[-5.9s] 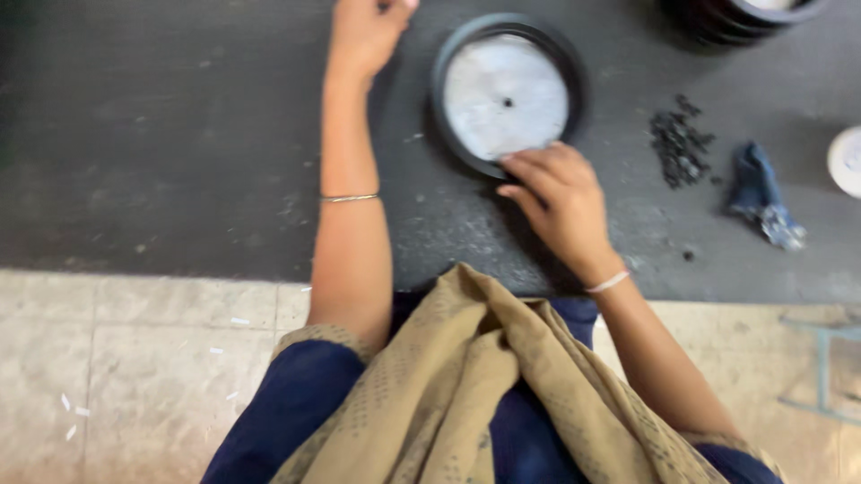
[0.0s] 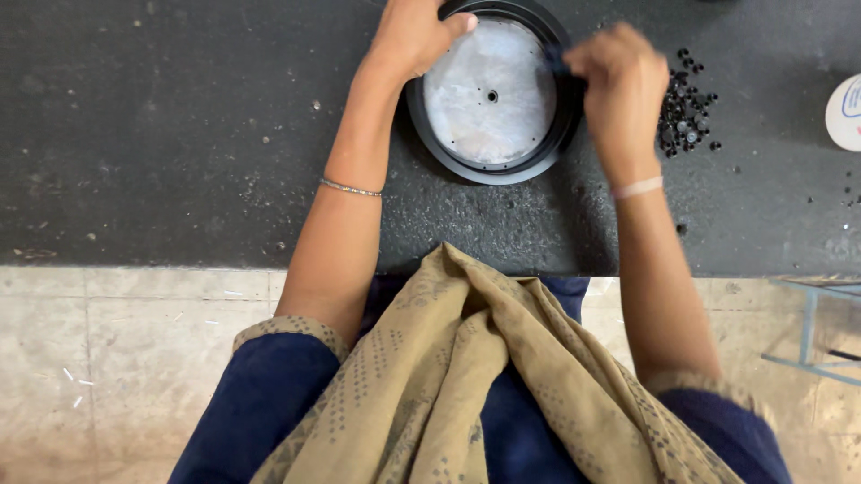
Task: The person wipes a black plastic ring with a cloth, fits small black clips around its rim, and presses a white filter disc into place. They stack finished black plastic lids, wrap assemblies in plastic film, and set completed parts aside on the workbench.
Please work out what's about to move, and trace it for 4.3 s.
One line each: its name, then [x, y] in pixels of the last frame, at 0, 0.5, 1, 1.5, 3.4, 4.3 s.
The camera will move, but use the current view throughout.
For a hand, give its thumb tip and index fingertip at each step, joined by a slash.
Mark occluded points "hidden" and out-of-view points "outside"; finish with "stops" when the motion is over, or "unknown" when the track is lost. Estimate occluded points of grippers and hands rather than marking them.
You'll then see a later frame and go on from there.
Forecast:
round black plastic lid with pale inner disc: [492, 91] [490, 90] [497, 87] [504, 84] [475, 84] [503, 74]
blue denim cloth: [556, 60] [559, 73] [452, 185] outside hidden [797, 151]
right hand: [596, 59]/[571, 57] [599, 59]/[573, 68] [480, 185]/[475, 173] outside unknown

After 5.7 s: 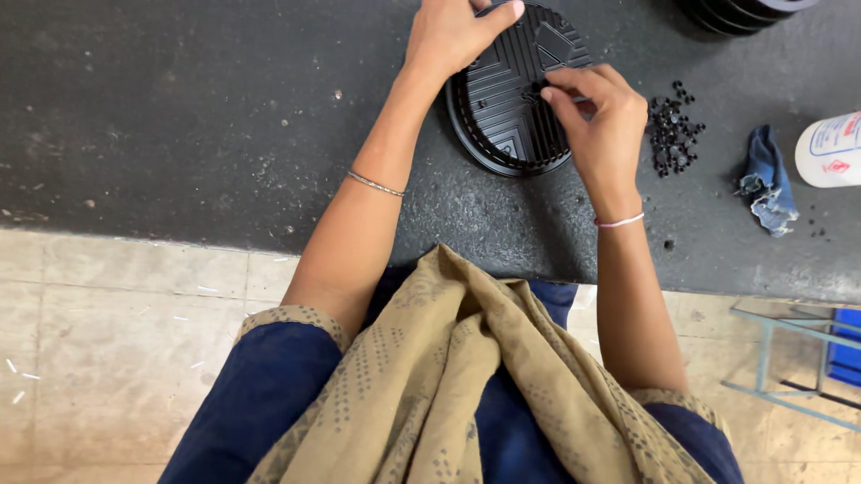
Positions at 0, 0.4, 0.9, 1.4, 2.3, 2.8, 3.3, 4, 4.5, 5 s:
round black plastic lid with pale inner disc: [522, 90] [524, 90] [527, 90] [526, 91] [524, 94] [518, 97] [523, 93] [582, 18] outside outside
left hand: [517, 10]/[485, 6] [521, 9]/[497, 4] [523, 11]/[500, 2] [522, 6]/[496, 5] outside/[490, 3] outside/[484, 2] outside/[480, 12] outside outside outside
right hand: [548, 91]/[554, 74] [543, 89]/[549, 73] [543, 90]/[549, 73] [576, 72]/[598, 18] [548, 98]/[557, 1] [537, 101]/[545, 1] [571, 64]/outside [647, 98]/[662, 94] outside outside

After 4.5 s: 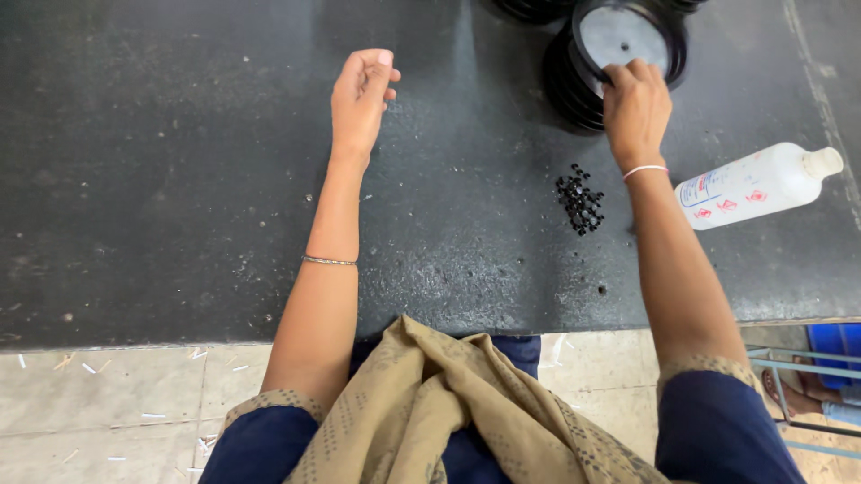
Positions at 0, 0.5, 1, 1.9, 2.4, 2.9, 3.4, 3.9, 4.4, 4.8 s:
round black plastic lid with pale inner disc: [627, 43] [619, 52] [617, 67] stops
black lid wrapped in clear plastic: hidden hidden hidden outside outside outside [288, 44] [305, 47] stops
black lid wrapped in clear plastic: hidden hidden hidden outside outside outside outside outside outside [37, 135]
left hand: [387, 58]/[392, 61] [391, 62]/[395, 74] [384, 89]/[356, 61] [335, 54]/[309, 40] unknown
right hand: [610, 86]/[607, 74] [604, 93]/[604, 78] [484, 142]/[490, 114] [466, 115]/[475, 111] [462, 113]/[467, 105] [455, 111]/[462, 105] [458, 110]/[468, 104] [458, 116]/[464, 111] stops

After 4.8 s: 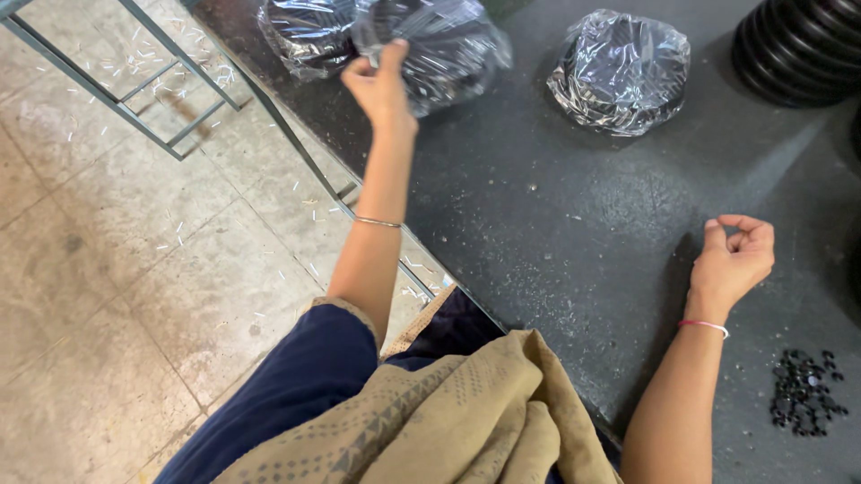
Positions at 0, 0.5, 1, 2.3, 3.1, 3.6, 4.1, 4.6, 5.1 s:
black lid wrapped in clear plastic: [433, 51] [511, 40] [519, 49] stops
round black ribbed plastic lid: [309, 24] [309, 24] [346, 17] [573, 204] [653, 295] [647, 284] [638, 303] [632, 299] [604, 269]
clear plastic bag: [309, 30] [309, 30] [349, 21] [571, 209] [657, 287] [653, 288] [636, 304] [649, 301] [621, 277]
left hand: [397, 31]/[365, 49] outside/[458, 1] outside [551, 197]/[526, 146] [657, 300]/[694, 263] [607, 228]/[606, 227] [633, 233]/[622, 235] [626, 191]/[643, 196] [689, 266]/[700, 259]
right hand: [712, 225]/[724, 223] [711, 224]/[719, 222] [711, 225]/[719, 224] [634, 189]/[655, 173] [661, 323]/[704, 285] [720, 360]/[715, 367] [659, 350]/[716, 328] [726, 355]/[729, 368] [622, 298]/[692, 269]

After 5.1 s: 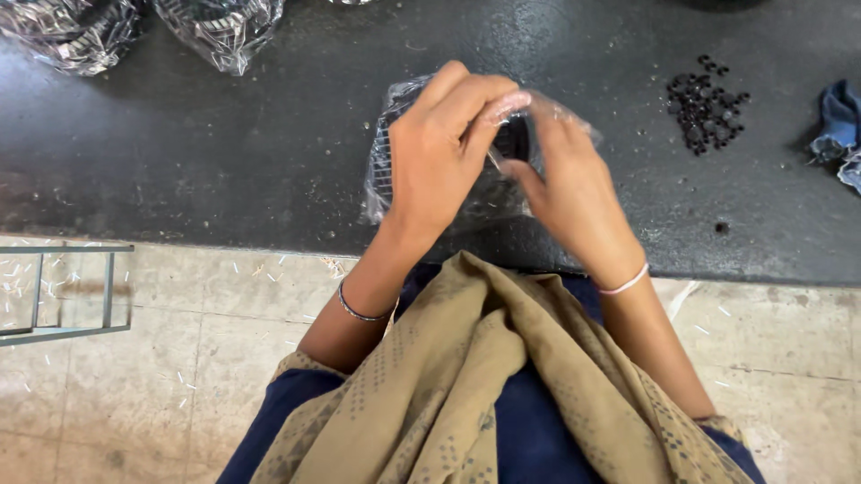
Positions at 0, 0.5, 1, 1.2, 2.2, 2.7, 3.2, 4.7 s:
black lid wrapped in clear plastic: outside outside outside outside outside hidden hidden [373, 103]
round black ribbed plastic lid: [464, 151] [459, 162] [523, 137] [559, 99] [542, 55] stops
clear plastic bag: [478, 148] [486, 161] [447, 133] [418, 142] [603, 200] [569, 281] [494, 229] [524, 221]
left hand: [511, 93]/[513, 80] [385, 70]/[372, 74] [317, 90]/[333, 97] [286, 89]/[304, 97] outside unknown
right hand: [502, 161]/[528, 89] [544, 161]/[546, 149] [607, 147]/[601, 146] [636, 123]/[630, 128] [640, 210]/[611, 199] [578, 273]/[596, 265] [500, 205]/[486, 165] [535, 171]/[542, 184]

